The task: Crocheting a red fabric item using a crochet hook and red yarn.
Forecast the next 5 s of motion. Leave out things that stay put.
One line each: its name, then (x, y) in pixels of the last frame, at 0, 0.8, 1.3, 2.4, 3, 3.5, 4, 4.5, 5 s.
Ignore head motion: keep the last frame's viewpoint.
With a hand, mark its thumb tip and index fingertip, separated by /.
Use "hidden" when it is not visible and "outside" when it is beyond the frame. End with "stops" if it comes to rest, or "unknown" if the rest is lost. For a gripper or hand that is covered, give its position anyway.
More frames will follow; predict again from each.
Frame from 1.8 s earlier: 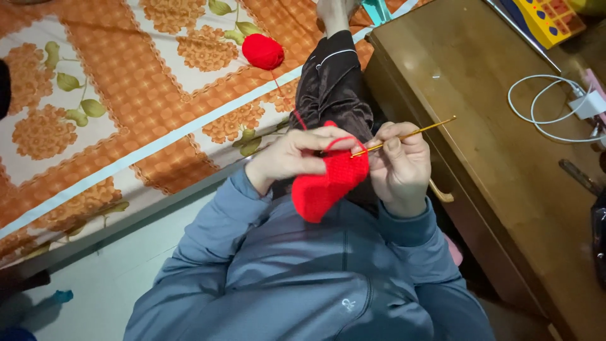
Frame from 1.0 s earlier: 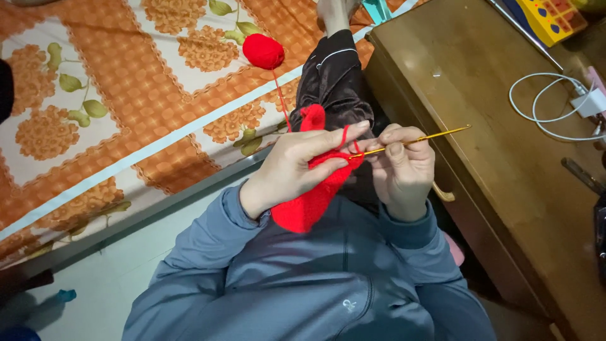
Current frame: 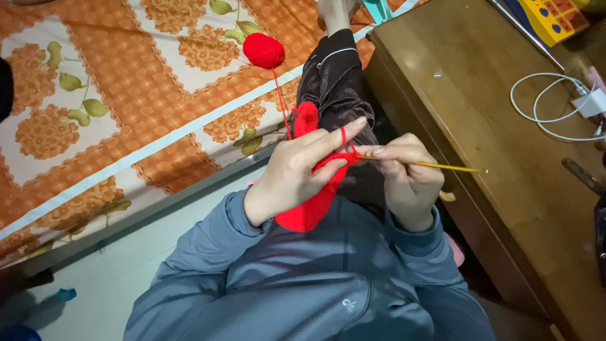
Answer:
red crocheted fabric piece: (314, 197) (331, 194) (315, 194) (334, 173) (339, 186) (335, 185) stops
gold crochet hook: (421, 164) (384, 194) (409, 200) (401, 170) (391, 179) (398, 180) (391, 186) stops
left hand: (345, 161)/(359, 124) (361, 159)/(353, 106) (352, 159)/(355, 109) (353, 155)/(367, 121) (348, 168)/(358, 135) (335, 155)/(347, 129) (330, 160)/(342, 134) (337, 161)/(340, 129) (338, 158)/(343, 123)
right hand: (381, 154)/(375, 154) (357, 166)/(357, 172) (371, 177)/(377, 169) (363, 155)/(364, 152) (363, 163)/(358, 160) (380, 166)/(366, 161) (368, 168)/(360, 165) (372, 170)/(358, 165) (365, 171)/(360, 169)

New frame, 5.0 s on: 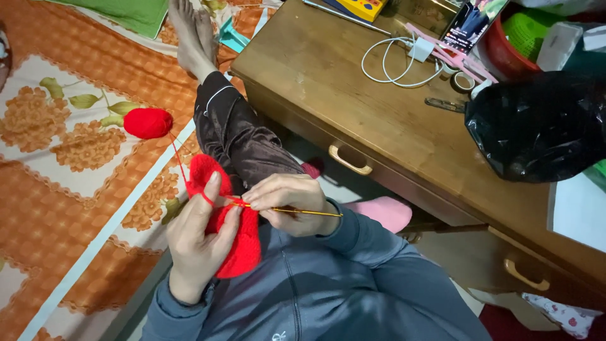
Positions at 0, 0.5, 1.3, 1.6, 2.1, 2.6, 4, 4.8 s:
red crocheted fabric piece: (239, 227) (240, 220) (243, 226) (236, 235) (219, 250) (215, 253) (227, 247) (212, 259)
gold crochet hook: (288, 210) (291, 186) (288, 152) (291, 173) (300, 181) (301, 180) (287, 157) (288, 158)
left hand: (234, 204)/(215, 177) (241, 186)/(216, 162) (241, 176)/(209, 142) (248, 184)/(213, 143) (240, 199)/(221, 157) (238, 210)/(236, 168) (251, 204)/(230, 160) (237, 208)/(222, 166)
right hand: (259, 206)/(252, 207) (261, 182)/(255, 181) (275, 154)/(271, 143) (262, 179)/(262, 171) (265, 193)/(260, 187) (266, 196)/(264, 193) (263, 169)/(258, 167) (268, 172)/(263, 173)

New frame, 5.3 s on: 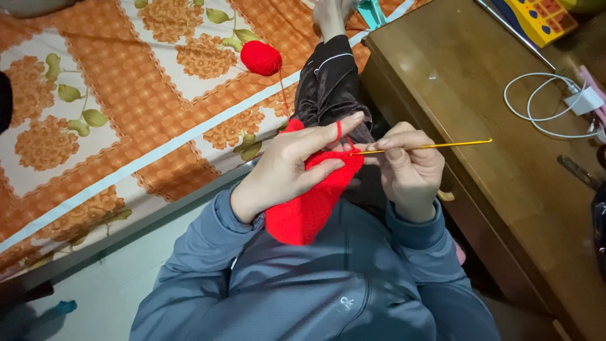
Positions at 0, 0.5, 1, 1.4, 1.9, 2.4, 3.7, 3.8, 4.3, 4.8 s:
red crocheted fabric piece: (311, 197) (317, 197) (337, 194) (326, 200) (312, 196) (315, 194) (332, 184) (332, 186) (316, 193) (306, 195)
gold crochet hook: (421, 147) (416, 174) (396, 190) (405, 189) (422, 171) (413, 149) (407, 147) (409, 148) (423, 160) (425, 166)
left hand: (347, 160)/(362, 112) (345, 160)/(358, 125) (361, 157)/(343, 100) (360, 167)/(361, 114) (343, 157)/(355, 109) (343, 161)/(358, 115) (359, 149)/(351, 110) (358, 151)/(351, 114) (352, 164)/(357, 122) (347, 172)/(363, 132)
right hand: (394, 143)/(384, 145) (376, 157)/(373, 155) (370, 165)/(367, 163) (373, 172)/(373, 171) (385, 157)/(379, 164) (398, 147)/(389, 149) (388, 141)/(382, 138) (388, 142)/(381, 138) (397, 151)/(384, 151) (392, 163)/(381, 164)

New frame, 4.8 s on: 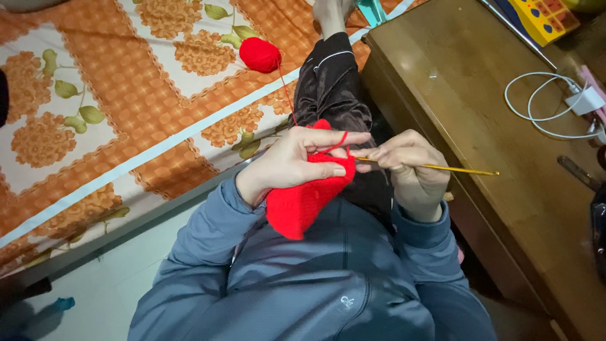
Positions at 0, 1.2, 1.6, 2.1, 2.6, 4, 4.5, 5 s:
red crocheted fabric piece: (305, 194) (315, 193) (320, 191) (308, 197) (308, 198) (321, 199) (310, 198) (305, 200)
gold crochet hook: (426, 166) (403, 145) (409, 137) (407, 137) (414, 143) (403, 185) (416, 183) (417, 171)
left hand: (347, 172)/(363, 131) (359, 166)/(364, 125) (344, 165)/(357, 121) (343, 167)/(362, 125) (341, 166)/(360, 123) (351, 157)/(358, 117) (349, 168)/(351, 116) (338, 161)/(355, 119)
right hand: (392, 163)/(381, 164) (378, 144)/(368, 146) (392, 137)/(382, 139) (390, 138)/(380, 141) (393, 142)/(383, 145) (374, 170)/(371, 167) (389, 173)/(376, 168) (400, 162)/(387, 163)

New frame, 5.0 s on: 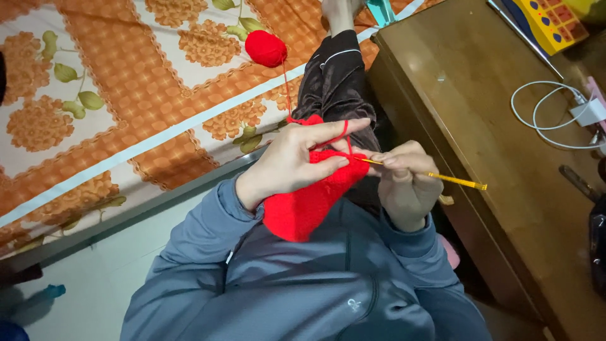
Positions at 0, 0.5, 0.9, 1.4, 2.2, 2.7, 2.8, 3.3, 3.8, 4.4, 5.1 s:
red crocheted fabric piece: (311, 197) (320, 194) (323, 196) (324, 192) (326, 200) (323, 198) (321, 197) (312, 194) (311, 199) (312, 199) (322, 196)
gold crochet hook: (424, 173) (399, 200) (390, 202) (428, 176) (389, 183) (396, 187) (402, 193) (412, 199) (417, 145) (404, 140) (413, 156)
left hand: (346, 160)/(366, 118) (351, 150)/(360, 110) (359, 152)/(363, 104) (354, 155)/(370, 115) (368, 161)/(365, 104) (365, 159)/(360, 97) (362, 157)/(357, 94) (349, 156)/(368, 114) (353, 163)/(378, 129) (358, 162)/(381, 125) (359, 167)/(381, 121)
right hand: (407, 164)/(393, 164) (368, 175)/(367, 175) (362, 179)/(362, 182) (406, 164)/(396, 164) (363, 168)/(368, 171) (370, 177)/(376, 175) (370, 176)/(376, 176) (393, 164)/(374, 164) (406, 143)/(397, 149) (397, 138)/(391, 143) (394, 155)/(387, 154)

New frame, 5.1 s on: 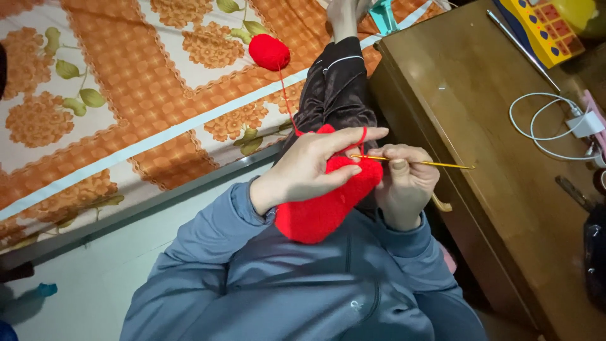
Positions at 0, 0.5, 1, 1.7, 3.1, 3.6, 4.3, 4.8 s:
red crocheted fabric piece: (326, 199) (332, 187) (336, 190) (337, 185) (306, 202) (318, 198) (329, 201) (327, 196)
gold crochet hook: (415, 161) (414, 142) (413, 136) (402, 125) (393, 155) (386, 178) (384, 195) (392, 185)
left hand: (363, 171)/(386, 126) (357, 152)/(375, 126) (356, 147)/(370, 118) (345, 139)/(359, 108) (338, 179)/(370, 119) (338, 173)/(357, 118) (341, 175)/(341, 122) (355, 166)/(348, 107)
right hand: (397, 160)/(389, 158) (363, 158)/(371, 149) (367, 159)/(364, 143) (380, 147)/(374, 148) (357, 165)/(363, 163) (348, 172)/(353, 170) (361, 185)/(365, 181) (365, 170)/(359, 164)

